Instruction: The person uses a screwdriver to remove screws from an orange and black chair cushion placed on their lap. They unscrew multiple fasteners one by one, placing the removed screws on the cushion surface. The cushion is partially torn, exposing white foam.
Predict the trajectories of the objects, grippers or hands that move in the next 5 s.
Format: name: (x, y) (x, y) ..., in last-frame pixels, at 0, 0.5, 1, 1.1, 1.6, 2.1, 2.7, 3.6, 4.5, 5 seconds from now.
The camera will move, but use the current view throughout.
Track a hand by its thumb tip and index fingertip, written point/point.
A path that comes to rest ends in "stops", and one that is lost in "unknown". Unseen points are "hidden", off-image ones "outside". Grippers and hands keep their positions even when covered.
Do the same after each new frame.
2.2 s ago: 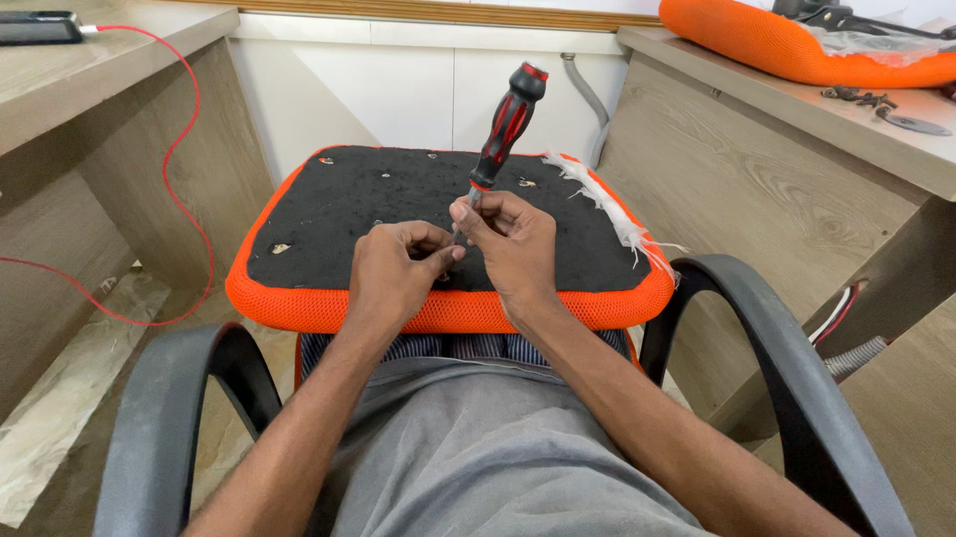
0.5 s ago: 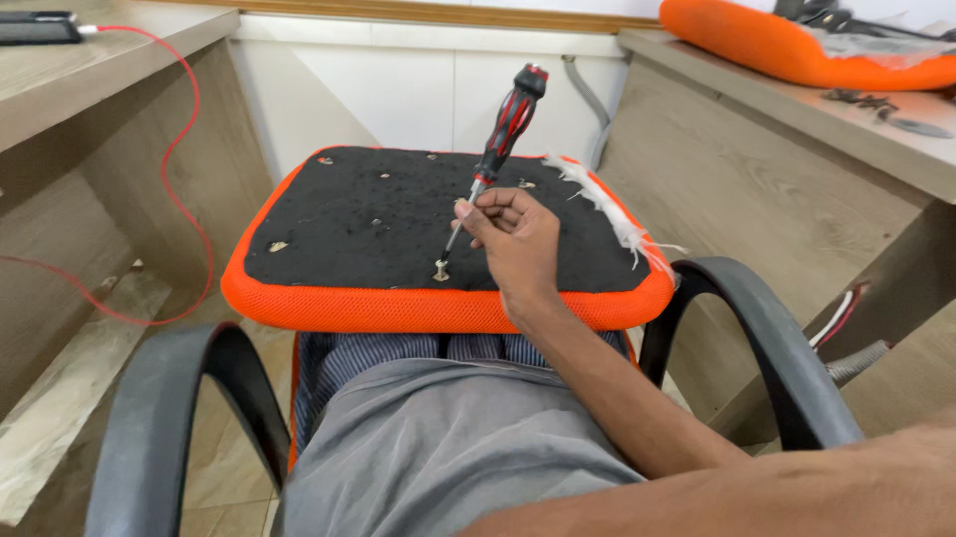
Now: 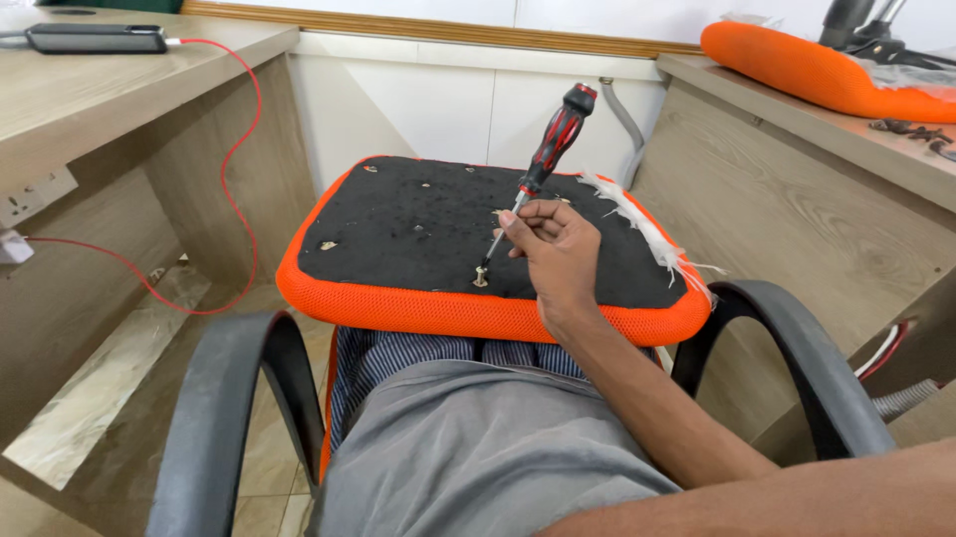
red and black screwdriver: (536, 175) (557, 164) (529, 174) (523, 175) (508, 166) (517, 172) (507, 174) (510, 170) (499, 166) (509, 171)
right hand: (507, 215)/(519, 212) (528, 208)/(539, 203) (502, 224)/(512, 220) (499, 222)/(506, 217) (491, 220)/(490, 210) (488, 224)/(485, 213) stops

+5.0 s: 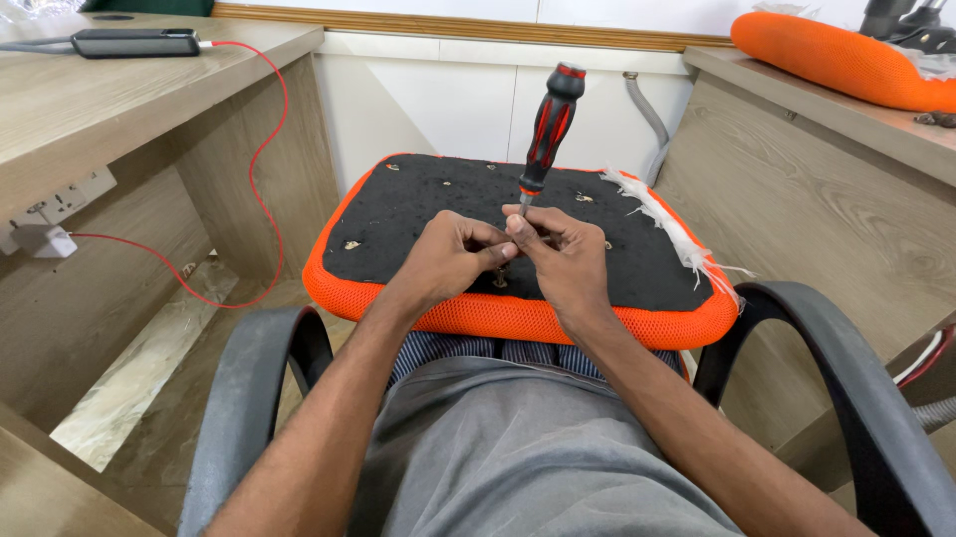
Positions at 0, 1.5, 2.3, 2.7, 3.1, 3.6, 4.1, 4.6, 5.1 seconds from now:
red and black screwdriver: (535, 169) (546, 168) (543, 168) (543, 169) (534, 163) (544, 172) (547, 168) (557, 166) (559, 166)
right hand: (513, 223)/(507, 214) (518, 214)/(515, 210) (515, 215)/(512, 208) (517, 214)/(512, 202) (513, 213)/(507, 207) (514, 216)/(513, 202) (517, 214)/(522, 194) (524, 212)/(520, 198) (513, 218)/(518, 203)

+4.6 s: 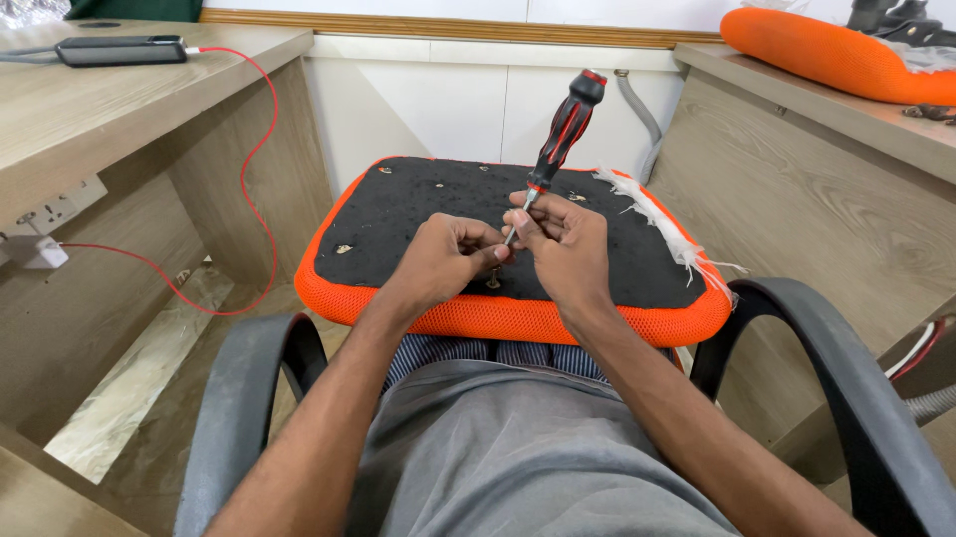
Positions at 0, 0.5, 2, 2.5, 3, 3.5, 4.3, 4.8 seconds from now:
red and black screwdriver: (545, 169) (547, 168) (538, 168) (534, 167) (531, 166) (531, 167) (532, 164) (524, 164)

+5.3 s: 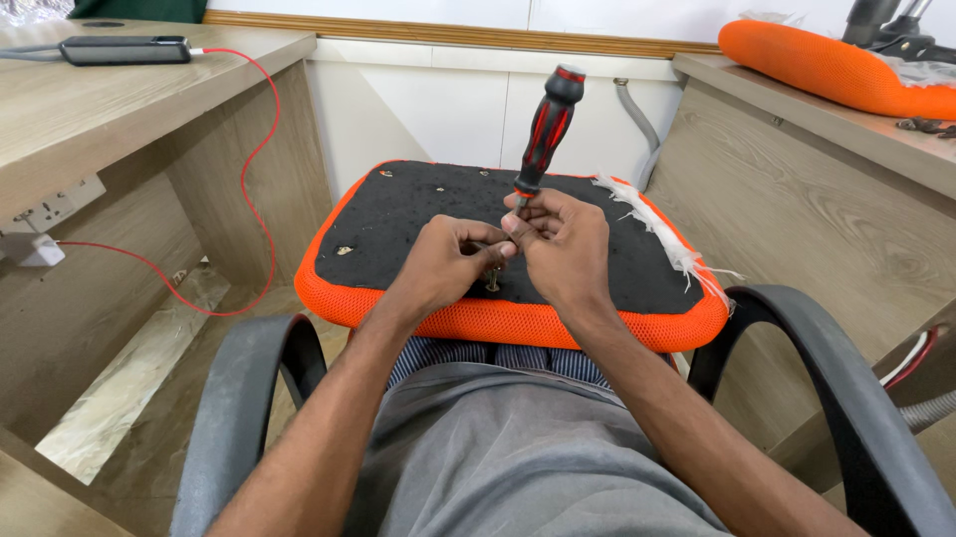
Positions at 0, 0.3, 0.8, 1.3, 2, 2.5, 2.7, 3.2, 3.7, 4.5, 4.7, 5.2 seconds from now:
red and black screwdriver: (532, 172) (519, 166) (525, 165) (511, 165) (514, 167) (513, 165) (511, 164) (520, 165) (530, 166) (597, 165) (602, 179) (660, 220)
metal screw: (494, 272) (496, 270) (496, 272) (497, 270) (496, 271) (497, 271) (497, 269) (496, 270) (496, 268) (494, 247) (488, 250) (481, 261)
left hand: (512, 250)/(510, 250) (505, 246)/(510, 246) (513, 252)/(504, 251) (505, 248)/(503, 242) (502, 245)/(508, 254) (509, 252)/(505, 244) (510, 251)/(504, 247) (511, 252)/(498, 248) (503, 251)/(506, 247) (494, 257)/(491, 239) (487, 257)/(479, 237) (465, 244)/(458, 236)
right hand: (506, 217)/(510, 200) (500, 214)/(501, 197) (509, 217)/(509, 211) (495, 219)/(500, 206) (500, 218)/(500, 205) (499, 221)/(502, 207) (497, 219)/(498, 205) (498, 219)/(499, 206) (501, 216)/(510, 219) (556, 203)/(551, 202) (559, 212)/(556, 211) (597, 206)/(600, 211)

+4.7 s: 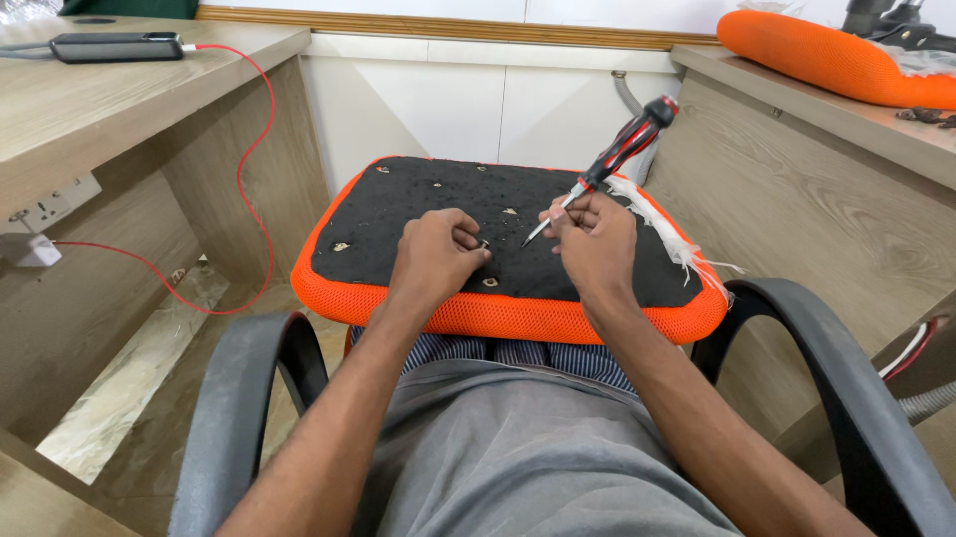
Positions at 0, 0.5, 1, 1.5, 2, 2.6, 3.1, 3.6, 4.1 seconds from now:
red and black screwdriver: (597, 173) (656, 214) (746, 109) (707, 218) (691, 213) (683, 233) (673, 215) (665, 208) (676, 225)
orange and black chair cushion: (502, 243) (502, 243) (497, 242) (500, 242) (490, 240) (483, 258) (475, 260) (481, 253) (473, 258)
left hand: (482, 254)/(474, 234) (461, 240)/(454, 232) (340, 239)/(323, 220) (345, 239)/(310, 250) (341, 238)/(297, 253) (328, 228)/(290, 232) (407, 250)/(390, 253) (397, 238)/(389, 241) (365, 228)/(359, 228)
right hand: (555, 207)/(552, 207) (593, 201)/(596, 206) (698, 108)/(698, 131) (684, 190)/(686, 221) (666, 188)/(666, 217) (646, 214)/(661, 244) (646, 197)/(629, 210) (638, 198)/(631, 202) (646, 212)/(645, 224)

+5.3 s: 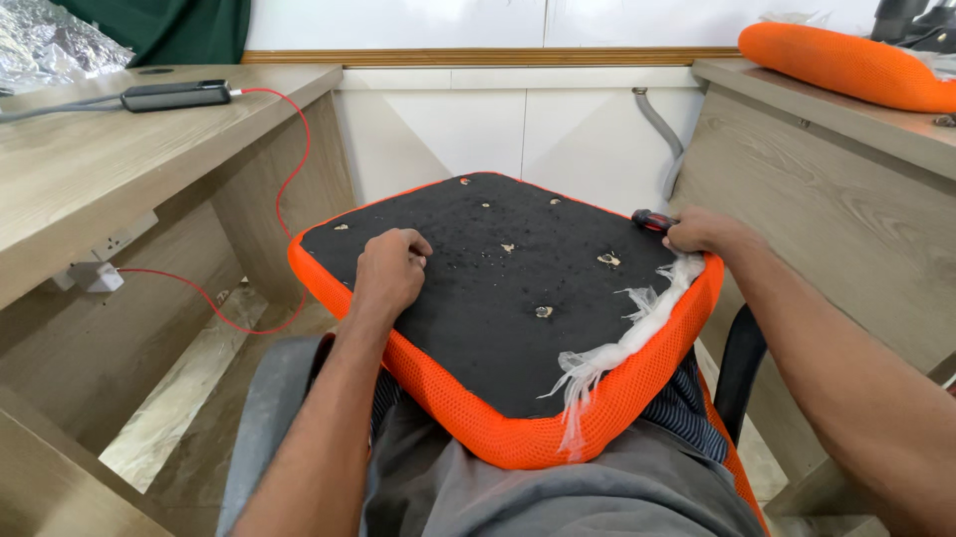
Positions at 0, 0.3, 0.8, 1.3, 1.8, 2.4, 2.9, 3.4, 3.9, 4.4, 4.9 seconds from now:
red and black screwdriver: (672, 228) (692, 242) (686, 245) (700, 253) (623, 187) (538, 222) (527, 223) (526, 223) (520, 225) (514, 222) (510, 228)
orange and black chair cushion: (505, 291) (512, 301) (519, 303) stops
left hand: (415, 258)/(425, 251) (412, 259)/(424, 257) (411, 255)/(427, 254) (436, 263)/(448, 259) (480, 284)/(493, 278) (504, 326)/(512, 306) (513, 304)/(511, 298) (512, 305)/(510, 296) (509, 310)/(508, 301) (513, 308)/(511, 295) (512, 309)/(510, 304)
right hand: (668, 244)/(675, 236) (697, 256)/(693, 262) (688, 261)/(701, 258) (695, 269)/(716, 277) (593, 188)/(611, 212) (503, 207)/(540, 233) (484, 215)/(521, 237) (483, 213)/(512, 239) (496, 201)/(510, 199) (498, 232)/(510, 222) (495, 240)/(498, 228)

